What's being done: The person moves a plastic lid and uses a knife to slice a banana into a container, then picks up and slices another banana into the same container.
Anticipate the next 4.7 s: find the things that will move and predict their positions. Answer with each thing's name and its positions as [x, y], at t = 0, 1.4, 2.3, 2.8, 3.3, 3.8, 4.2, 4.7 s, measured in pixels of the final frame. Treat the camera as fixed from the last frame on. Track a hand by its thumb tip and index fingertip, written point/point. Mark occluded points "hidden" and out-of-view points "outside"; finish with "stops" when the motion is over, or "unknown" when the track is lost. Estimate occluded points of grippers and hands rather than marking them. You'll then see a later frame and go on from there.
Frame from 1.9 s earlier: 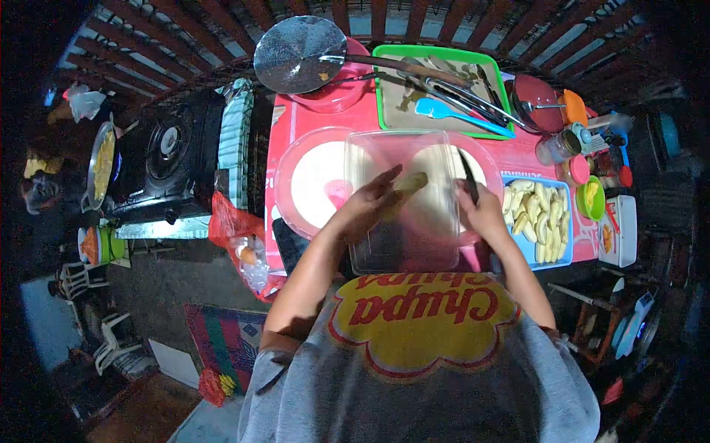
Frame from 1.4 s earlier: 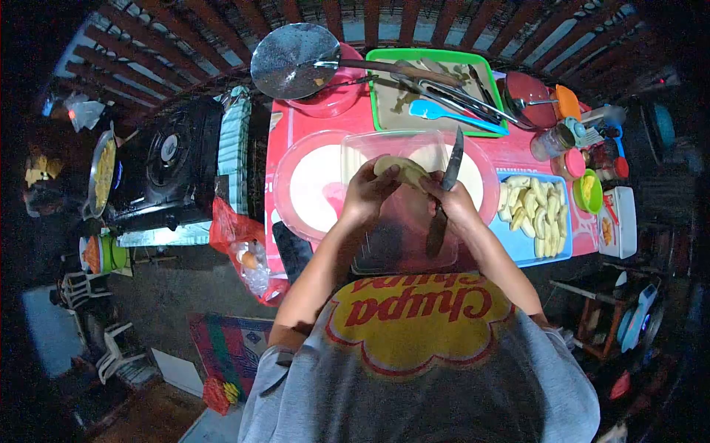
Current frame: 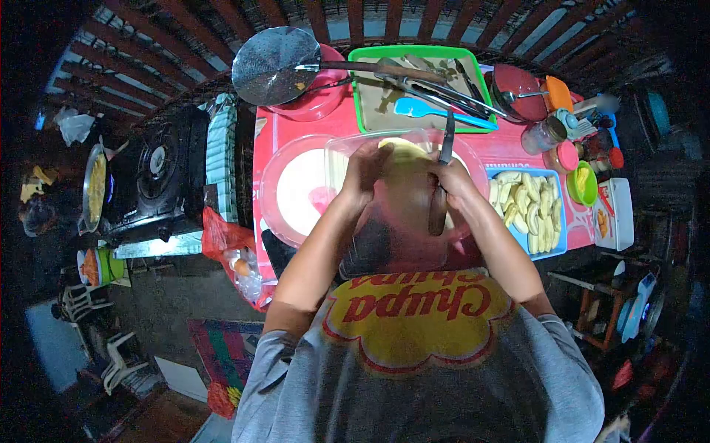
kitchen knife with wooden handle: [443, 168] hidden [520, 187] [423, 208] [416, 189] [428, 193] [430, 190] [426, 205]
peeled banana: hidden [532, 184] [470, 210] [392, 190] [375, 190] [391, 184] [391, 202] [370, 192]
left hand: [383, 146]/[394, 143] [483, 205]/[486, 191] [466, 183]/[490, 194] [365, 167]/[383, 159] [333, 174]/[365, 151] [372, 177]/[371, 170] [334, 168]/[372, 162] [344, 170]/[361, 164]
right hand: [422, 161]/[421, 163] [535, 200]/[538, 186] [510, 206]/[503, 179] [433, 222]/[430, 215] [420, 214]/[418, 199] [413, 210]/[407, 188] [409, 202]/[405, 189] [433, 219]/[428, 211]

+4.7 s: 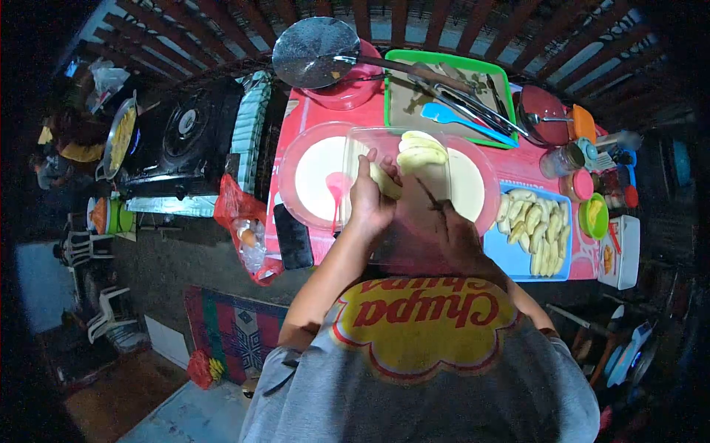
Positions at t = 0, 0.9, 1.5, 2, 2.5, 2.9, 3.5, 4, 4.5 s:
kitchen knife with wooden handle: [435, 203] [423, 203] hidden hidden [431, 210] [425, 201] stops
peeled banana: [384, 181] [407, 185] [413, 187] [412, 191] [388, 171] [398, 171] [405, 180] [409, 185] [413, 189]
left hand: [363, 156]/[381, 154] [389, 157]/[404, 155] [402, 157]/[413, 155] [391, 165]/[406, 162] [367, 146]/[380, 141] [374, 143]/[389, 140] [381, 152]/[397, 149] [383, 158]/[397, 154] [392, 165]/[404, 159]
right hand: [440, 216]/[436, 209] [434, 222]/[429, 207] [434, 221]/[430, 204] [425, 212]/[424, 197] [439, 229]/[439, 219] [434, 223]/[433, 212] [428, 213]/[424, 203] [427, 211]/[428, 212] [427, 206]/[426, 196]

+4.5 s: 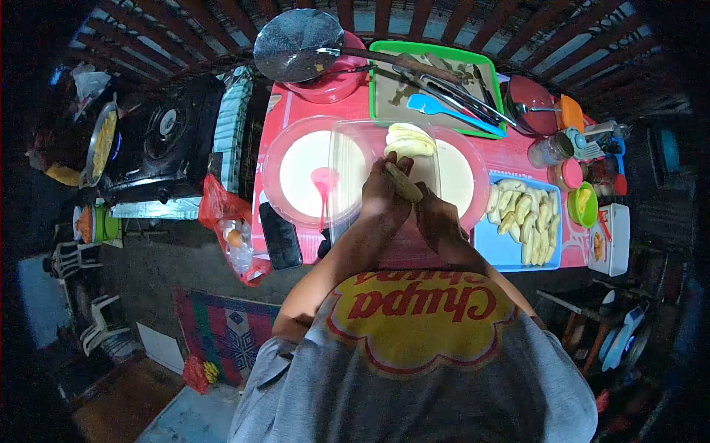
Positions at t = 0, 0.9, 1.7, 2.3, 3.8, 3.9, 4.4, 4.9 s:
kitchen knife with wooden handle: [413, 196] [418, 197] [413, 193] [412, 192] hidden hidden [447, 182] [447, 181]
peeled banana: [403, 183] [386, 166] [395, 173] [395, 172] [404, 177] [403, 173] [389, 181] [405, 167]
left hand: [380, 159]/[393, 152] [349, 142]/[373, 136] [362, 149]/[384, 145] [363, 150]/[383, 145] [378, 158]/[399, 151] [378, 159]/[401, 151] [408, 187]/[409, 174] [404, 169]/[398, 153]
right hand: [418, 200]/[416, 190] [428, 212]/[426, 206] [426, 206]/[421, 207] [418, 199]/[418, 209] [415, 201]/[415, 186] [427, 199]/[425, 179] [468, 190]/[451, 168] [427, 177]/[423, 176]

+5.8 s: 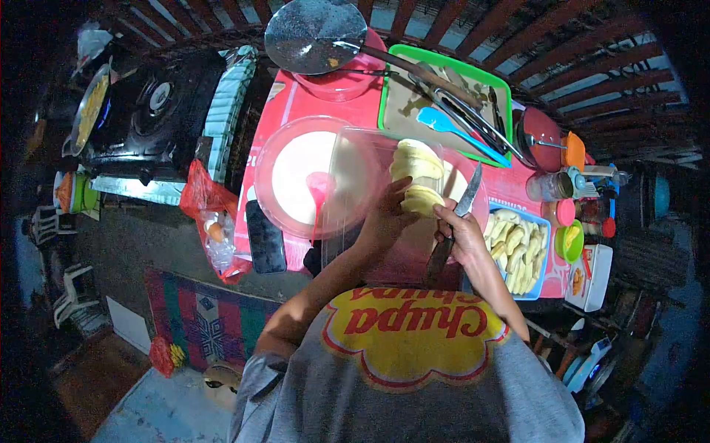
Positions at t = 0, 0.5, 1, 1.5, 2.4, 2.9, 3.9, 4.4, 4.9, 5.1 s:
kitchen knife with wooden handle: [456, 221] [454, 203] [533, 251] [523, 226] [489, 236] [427, 220] [393, 210] [390, 207] hidden hidden
peeled banana: hidden hidden hidden hidden [462, 213] [393, 191] [368, 182] [371, 188] [374, 191] [376, 193]
left hand: [418, 214]/[411, 182] [406, 228]/[413, 209] [415, 231]/[421, 210] [435, 237]/[442, 226] [441, 193]/[453, 183] [371, 161]/[388, 151] [354, 145]/[367, 146] [354, 149]/[370, 154] [348, 157]/[363, 154] [349, 158]/[366, 155]
right hand: [439, 207]/[441, 206] [435, 205]/[446, 196] [525, 250]/[524, 249] [511, 225]/[514, 208] [465, 235]/[469, 219] [428, 241]/[429, 233] [401, 231]/[397, 218] [398, 224]/[395, 215] [390, 216]/[390, 209] [388, 212]/[387, 206]

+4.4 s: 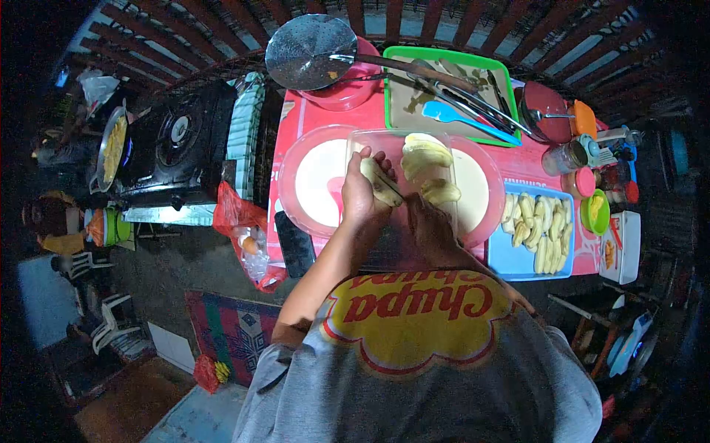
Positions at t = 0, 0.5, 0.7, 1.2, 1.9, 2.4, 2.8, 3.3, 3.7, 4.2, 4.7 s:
peeled banana: [380, 182] [384, 185] [385, 186] [386, 185] [369, 171] [370, 173] [373, 176] [382, 177] [389, 183] [392, 184] [370, 171]
left hand: [358, 149]/[375, 151] [355, 157]/[369, 152] [356, 157]/[371, 153] [358, 159]/[372, 154] [330, 146]/[352, 142] [333, 148]/[354, 144] [337, 149]/[356, 146] [350, 148]/[365, 147] [359, 155]/[375, 152] [357, 158]/[377, 155] [333, 150]/[352, 142]
right hand: [410, 212]/[408, 204] [404, 206]/[402, 199] [401, 203]/[400, 197] [395, 192]/[392, 193] [414, 212]/[415, 202] [412, 213]/[413, 202] [410, 211]/[410, 201] [405, 205]/[405, 195] [405, 201]/[404, 191] [399, 199]/[399, 191] [429, 211]/[424, 202]

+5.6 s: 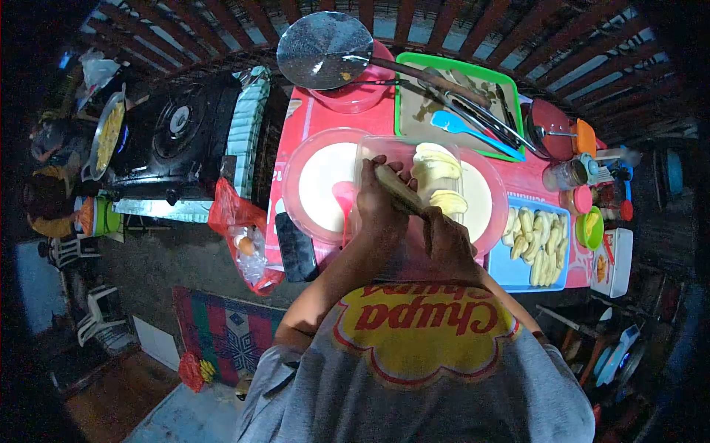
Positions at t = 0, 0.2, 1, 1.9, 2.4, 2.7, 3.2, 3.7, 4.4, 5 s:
kitchen knife with wooden handle: [419, 213] [418, 215] hidden [451, 206] [479, 196] [461, 202] [442, 201] [440, 200] [417, 175] [413, 166]
peeled banana: [398, 189] [401, 191] [409, 199] [418, 191] [411, 201] [423, 196] [405, 180] [403, 183] [382, 158] [383, 163]
left hand: [371, 160]/[385, 159] [373, 163]/[387, 160] [377, 172]/[397, 169] [421, 187]/[432, 181] [417, 205]/[420, 199] [421, 200]/[416, 175] [396, 178]/[387, 161] [388, 180]/[381, 163] [368, 160]/[364, 147] [375, 198]/[377, 174]
right hand: [428, 225]/[428, 215] [424, 220]/[425, 214] [417, 215]/[417, 202] [444, 200]/[448, 204] [479, 208]/[477, 187] [441, 205]/[438, 192] [423, 190]/[425, 188] [426, 191]/[420, 185] [398, 158]/[403, 158] [400, 164]/[411, 151]

